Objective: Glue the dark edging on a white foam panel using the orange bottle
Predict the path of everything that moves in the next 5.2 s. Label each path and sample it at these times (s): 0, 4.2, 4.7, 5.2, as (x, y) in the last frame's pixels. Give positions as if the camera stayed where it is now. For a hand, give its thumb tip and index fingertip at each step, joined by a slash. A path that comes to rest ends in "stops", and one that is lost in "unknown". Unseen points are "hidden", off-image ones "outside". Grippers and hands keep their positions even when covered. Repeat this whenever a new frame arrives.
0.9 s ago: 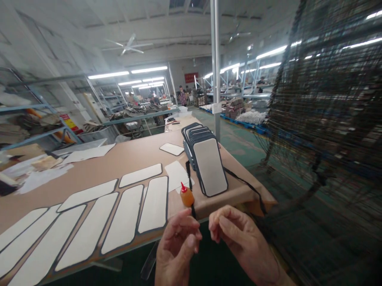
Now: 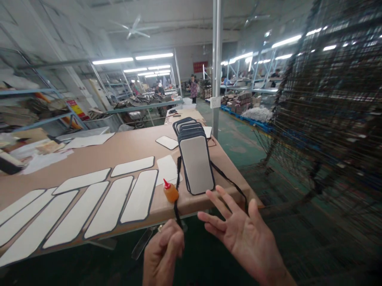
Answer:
orange glue bottle with red nozzle: (171, 192) hidden hidden (255, 165)
white foam panel with dark edging: (197, 164) (197, 165) (199, 164) (204, 170)
left hand: (178, 233)/(184, 247) (186, 156)/(179, 152) (186, 155)/(183, 156) (190, 157)/(188, 162)

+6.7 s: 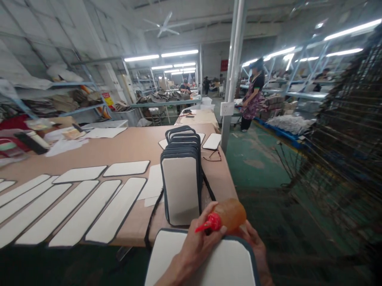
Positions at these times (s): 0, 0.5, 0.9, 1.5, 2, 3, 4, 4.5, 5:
orange glue bottle with red nozzle: (227, 216) (219, 208) (242, 204) (254, 220) (263, 234) (279, 210) (255, 198) (268, 208) (277, 208)
white foam panel with dark edging: (200, 264) (176, 266) (181, 260) (190, 270) (202, 281) (166, 234) (153, 255) (157, 275) (157, 274)
left hand: (223, 228)/(217, 205) (197, 226)/(191, 203) (191, 238)/(199, 237) (205, 243)/(204, 249) (214, 251)/(216, 251) (205, 226)/(200, 228) (192, 231)/(190, 234) (196, 244)/(192, 247) (194, 229)/(187, 236)
right hand: (242, 220)/(225, 219) (227, 203)/(216, 202) (252, 201)/(246, 198) (266, 216)/(256, 211) (274, 232)/(259, 223) (303, 213)/(278, 194) (269, 198)/(251, 177) (286, 208)/(264, 182) (295, 208)/(275, 187)

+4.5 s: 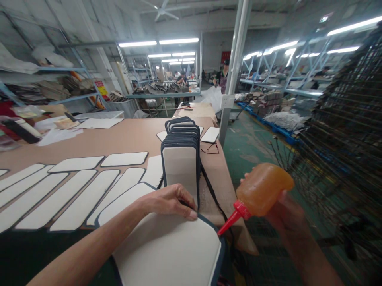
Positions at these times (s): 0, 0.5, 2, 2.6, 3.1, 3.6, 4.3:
orange glue bottle with red nozzle: (263, 191) (271, 191) (284, 207) (296, 221) (301, 250) outside outside
white foam panel with dark edging: (162, 245) (162, 245) (166, 262) (160, 258) (136, 260) (143, 285) outside
left hand: (197, 220)/(193, 224) (196, 208)/(188, 214) (188, 199)/(185, 208) (177, 198)/(175, 206) (156, 203)/(156, 211) (151, 221)/(157, 222) (159, 244)/(162, 238)
right hand: (280, 189)/(260, 169) (287, 189)/(270, 173) (299, 209)/(283, 184) (309, 228)/(299, 204) unknown

